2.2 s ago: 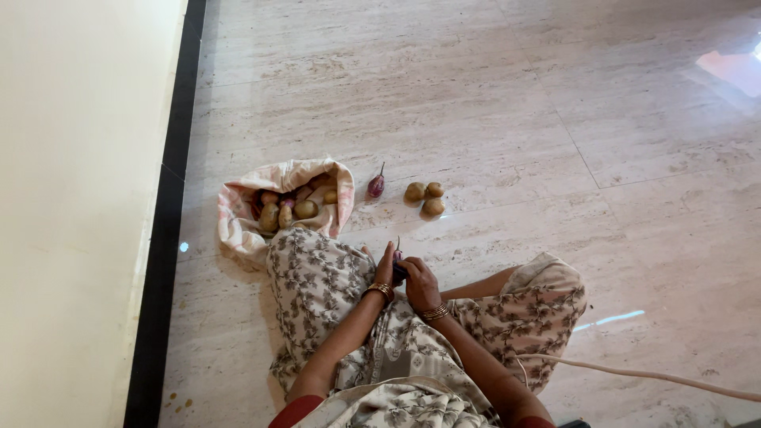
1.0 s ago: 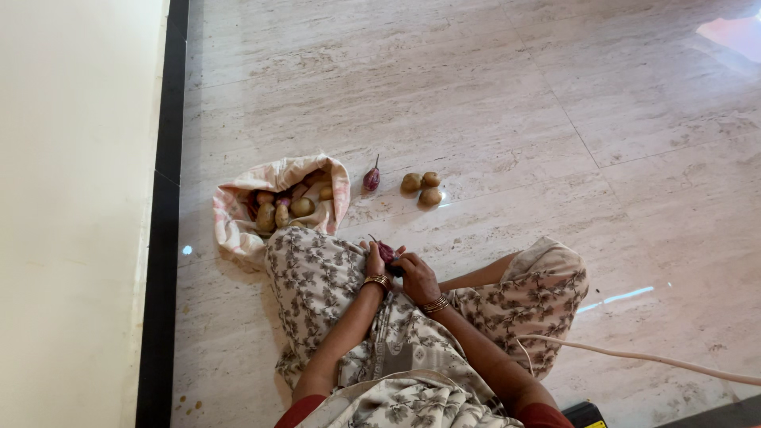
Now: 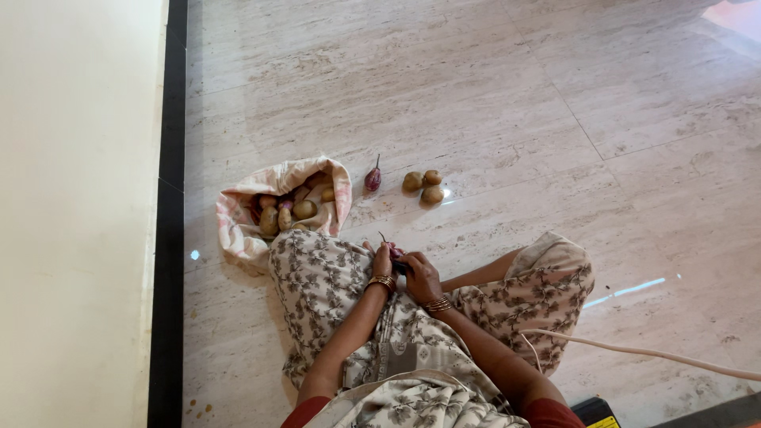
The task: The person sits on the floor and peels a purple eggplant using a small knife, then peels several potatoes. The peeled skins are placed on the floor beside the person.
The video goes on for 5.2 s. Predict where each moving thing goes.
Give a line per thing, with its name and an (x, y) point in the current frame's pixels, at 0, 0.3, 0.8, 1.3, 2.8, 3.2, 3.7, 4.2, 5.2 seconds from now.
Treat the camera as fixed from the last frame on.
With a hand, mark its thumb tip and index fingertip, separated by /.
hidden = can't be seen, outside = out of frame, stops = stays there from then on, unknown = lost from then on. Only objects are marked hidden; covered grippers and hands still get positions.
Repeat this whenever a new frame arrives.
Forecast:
small purple eggplant: (394, 253) (397, 253) (399, 254) (407, 255) (381, 166) (393, 173) stops
small dark blue cloth: (401, 266) (401, 264) (401, 267) (405, 261) (410, 245) (412, 244) (428, 252) (427, 237) (426, 253)
large oblong potato: (269, 221) (269, 221) (269, 221) (269, 221) (269, 221) (247, 212) (261, 199) (413, 250) (421, 263)
left hand: (382, 234)/(395, 239) (389, 236)/(399, 241) (392, 238)/(403, 244) (396, 237)/(406, 243) (378, 153)/(364, 145) (268, 190)/(245, 192) (256, 182)/(239, 181) (404, 226)/(419, 234) (417, 234)/(425, 243)
right hand: (407, 266)/(402, 259) (411, 262)/(404, 254) (410, 263)/(402, 255) (414, 257)/(405, 247) (415, 244)/(412, 236) (415, 243)/(413, 234) (428, 250)/(425, 239) (431, 233)/(426, 225) (434, 255)/(427, 245)

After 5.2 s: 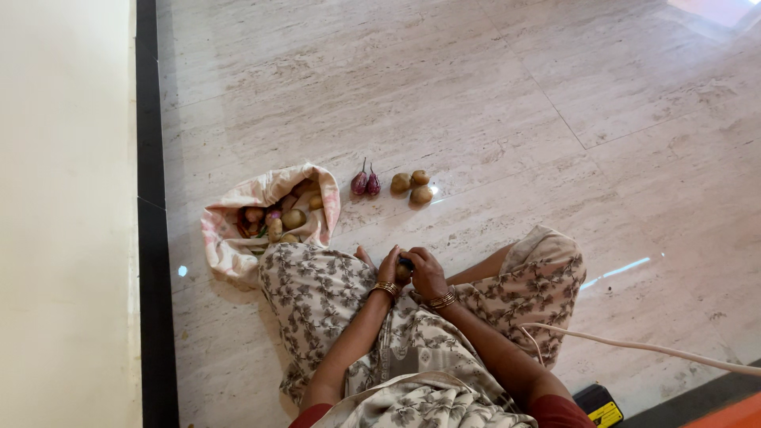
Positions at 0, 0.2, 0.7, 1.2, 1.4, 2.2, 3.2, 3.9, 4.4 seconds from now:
large oblong potato: (402, 272) (399, 270) (400, 267) (401, 268) (401, 266) (398, 259) (400, 270) (395, 257) (395, 257)

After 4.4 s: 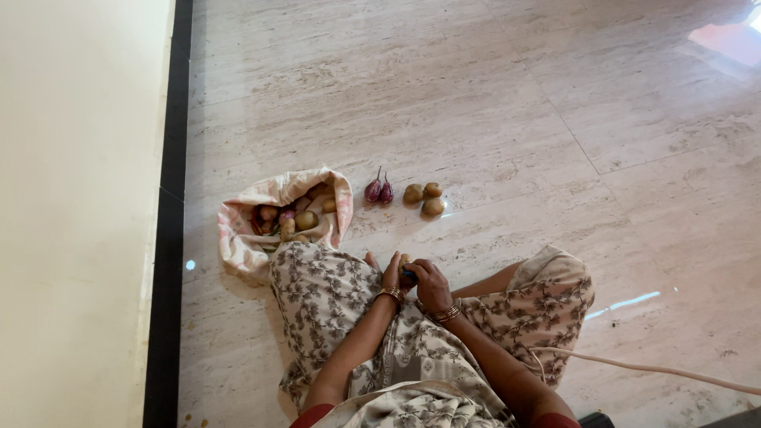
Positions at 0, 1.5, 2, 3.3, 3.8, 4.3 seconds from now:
small dark blue cloth: (408, 276) (414, 269) (416, 267) (418, 256) (409, 267) (414, 263)
right hand: (420, 274)/(410, 266) (424, 269)/(415, 259) (426, 267)/(415, 257) (423, 261)/(420, 250) (422, 269)/(412, 257) (422, 263)/(414, 254)

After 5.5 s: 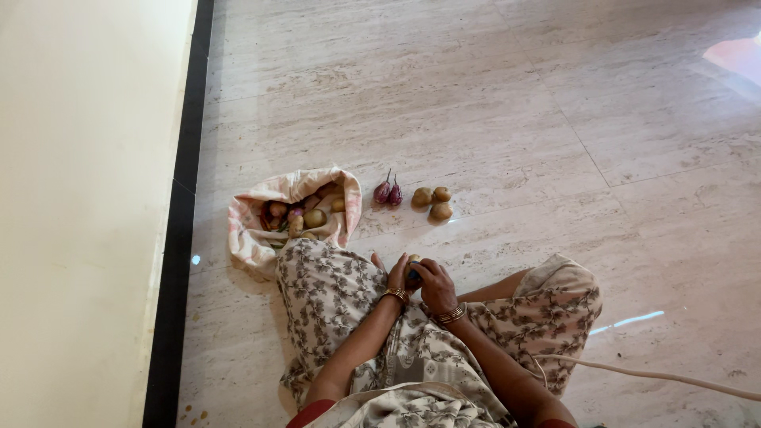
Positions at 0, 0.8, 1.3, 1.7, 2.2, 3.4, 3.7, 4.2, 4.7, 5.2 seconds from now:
small dark blue cloth: (413, 276) (410, 277) (415, 271) (414, 271) (413, 272) (421, 270) (429, 264) (418, 270) stops

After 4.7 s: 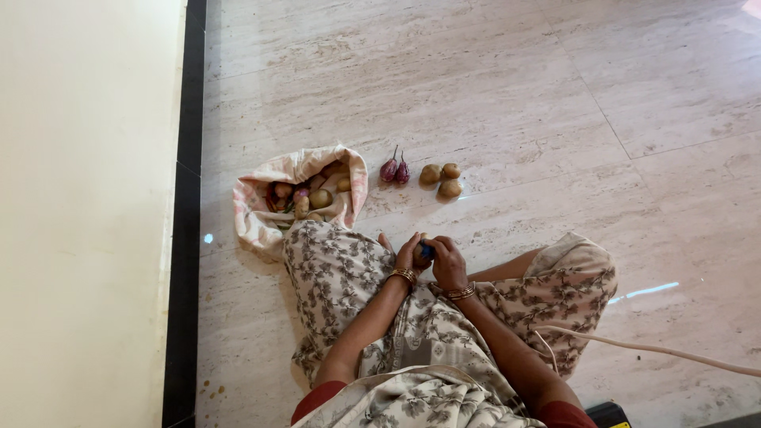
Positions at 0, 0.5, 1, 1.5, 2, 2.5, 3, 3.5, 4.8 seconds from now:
large oblong potato: (421, 254) (418, 248) (419, 243) (418, 243) (420, 249) (422, 250) (426, 248) (417, 237) (425, 253)

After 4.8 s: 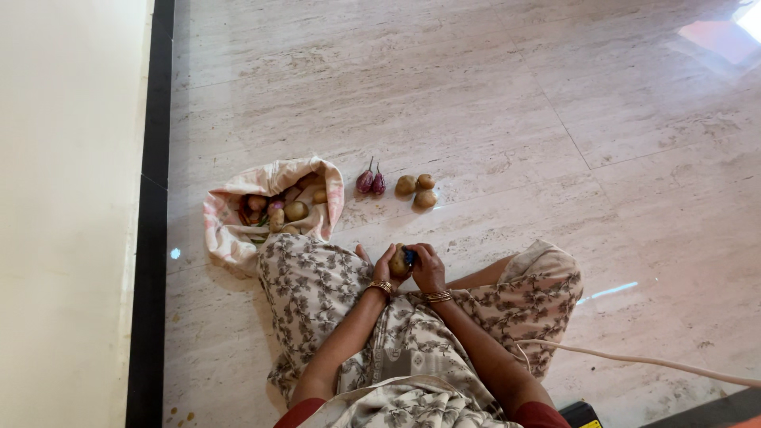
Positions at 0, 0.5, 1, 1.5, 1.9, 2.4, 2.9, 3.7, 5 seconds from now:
small dark blue cloth: (409, 257) (402, 259) (403, 256) (404, 261) (414, 253) (400, 258) (395, 266) (402, 262) (402, 262)
left hand: (391, 240)/(403, 245) (383, 239)/(396, 243) (386, 239)/(399, 242) (396, 242)/(406, 250) (404, 250)/(412, 261) (393, 242)/(402, 249) stops
right hand: (414, 256)/(407, 246) (411, 258)/(402, 249) (413, 258)/(406, 248) (412, 261)/(405, 251) (423, 252)/(415, 249) (411, 262)/(406, 250) (406, 272)/(397, 261) (411, 262)/(403, 252) (413, 262)/(404, 253)

